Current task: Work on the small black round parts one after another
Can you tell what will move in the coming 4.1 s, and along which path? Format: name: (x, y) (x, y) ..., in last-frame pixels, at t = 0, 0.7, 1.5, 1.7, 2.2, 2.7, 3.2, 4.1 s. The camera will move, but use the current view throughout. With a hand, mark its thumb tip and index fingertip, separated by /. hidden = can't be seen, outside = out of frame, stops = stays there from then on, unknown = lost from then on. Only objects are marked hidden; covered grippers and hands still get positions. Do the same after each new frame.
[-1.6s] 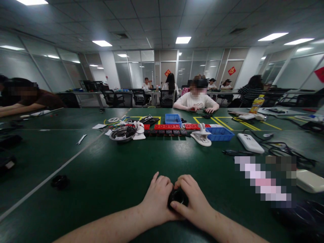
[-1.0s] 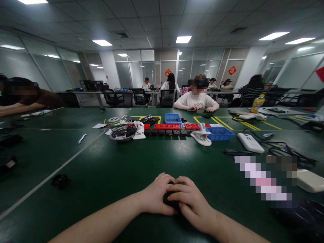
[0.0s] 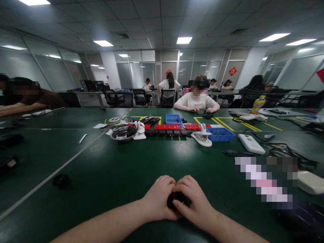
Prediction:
black round ring nut: (179, 199) (180, 198) (174, 201) (173, 203) (179, 199) (175, 201) stops
left hand: (179, 215)/(178, 195) (185, 225)/(179, 188) (176, 221)/(176, 204) (176, 224)/(180, 198) (184, 227)/(179, 191) (177, 220)/(179, 199) (181, 231)/(183, 187) (176, 220)/(181, 200)
right hand: (176, 200)/(172, 194) (175, 206)/(173, 191) (183, 211)/(174, 219) (180, 213)/(171, 214) (172, 208)/(172, 192) (182, 207)/(168, 206) (175, 212)/(169, 193) (180, 205)/(170, 201)

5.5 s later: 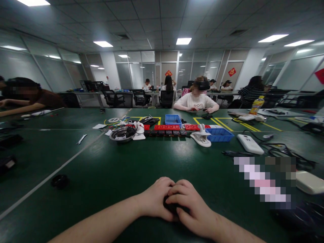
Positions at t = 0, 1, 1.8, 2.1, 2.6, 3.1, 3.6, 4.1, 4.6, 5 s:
black round ring nut: (174, 204) (177, 202) (177, 204) (177, 201) (177, 198) (175, 202) (177, 197) (177, 198) (173, 204) (176, 204)
left hand: (174, 221)/(179, 200) (182, 227)/(175, 196) (177, 227)/(185, 188) (181, 228)/(181, 184) (181, 220)/(174, 195) (174, 220)/(182, 195) (183, 226)/(177, 186) (177, 217)/(176, 195) (175, 221)/(182, 206) (177, 226)/(185, 192)
right hand: (177, 209)/(166, 207) (170, 211)/(173, 198) (176, 212)/(166, 198) (173, 210)/(168, 190) (170, 205)/(174, 194) (177, 207)/(168, 202) (173, 205)/(171, 188) (175, 203)/(170, 195) (181, 211)/(168, 214) (175, 212)/(167, 199)

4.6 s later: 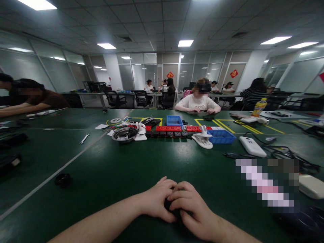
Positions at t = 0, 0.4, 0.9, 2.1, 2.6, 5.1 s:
black round threaded body: (171, 207) (173, 208) (172, 198) (167, 180) (169, 181) hidden
black round ring nut: (175, 205) (178, 205) (183, 191) (181, 183) hidden (182, 182)
left hand: (176, 222)/(183, 207) (178, 227)/(187, 193) (178, 212)/(175, 192) (175, 197)/(166, 166) (174, 199)/(165, 166) (178, 202)/(173, 171)
right hand: (182, 212)/(170, 215) (177, 212)/(169, 200) (179, 194)/(176, 180) (180, 189)/(176, 173) (167, 185)/(168, 180) unknown

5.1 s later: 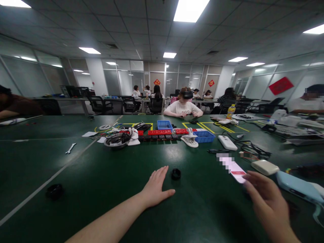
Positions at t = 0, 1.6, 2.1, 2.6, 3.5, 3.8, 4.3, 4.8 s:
black round ring nut: (55, 192) (55, 192) (55, 192) (55, 192) (70, 180) hidden hidden hidden
black round threaded body: hidden hidden (300, 209) (272, 191) (199, 194) (197, 197) (199, 194) (178, 184)
left hand: (174, 191)/(168, 167) (173, 188)/(167, 166) (173, 188)/(167, 166) (173, 189)/(168, 166) (79, 175)/(75, 177) (112, 167)/(109, 171) (180, 172)/(177, 177) (185, 180)/(177, 161)

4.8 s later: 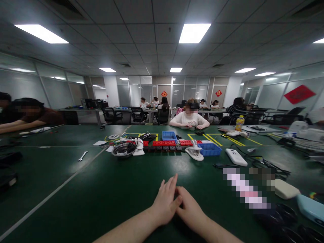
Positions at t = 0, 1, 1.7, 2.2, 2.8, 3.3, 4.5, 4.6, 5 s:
black round threaded body: (178, 199) (173, 194) (171, 196) (175, 192) (173, 196) (176, 195) stops
left hand: (184, 195)/(178, 175) (171, 205)/(171, 193) (174, 212)/(176, 196) (175, 205)/(174, 189) (173, 209)/(177, 196) (177, 210)/(175, 187) (178, 214)/(175, 187) (178, 214)/(174, 189) (177, 210)/(174, 197)
right hand: (175, 202)/(171, 195) (169, 198)/(167, 187) (169, 199)/(165, 205) (172, 194)/(171, 182) (176, 196)/(169, 193) (172, 193)/(170, 185) (171, 195)/(169, 186) (171, 193)/(172, 184) (172, 195)/(172, 193)

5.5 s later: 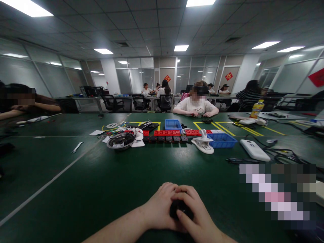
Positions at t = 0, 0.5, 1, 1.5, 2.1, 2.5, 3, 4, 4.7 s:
left hand: (185, 230)/(187, 199) (182, 224)/(181, 204) (181, 226)/(183, 209) (183, 224)/(177, 205) (181, 226)/(180, 210) (185, 233)/(181, 202) (181, 228)/(179, 209) (185, 228)/(178, 209) (184, 233)/(186, 205)
right hand: (180, 211)/(172, 202) (178, 207)/(176, 204) (183, 214)/(171, 212) (176, 207)/(177, 206) (182, 214)/(174, 220) (177, 206)/(179, 202) (176, 211)/(175, 212) (177, 208)/(179, 209) (179, 215)/(175, 209)

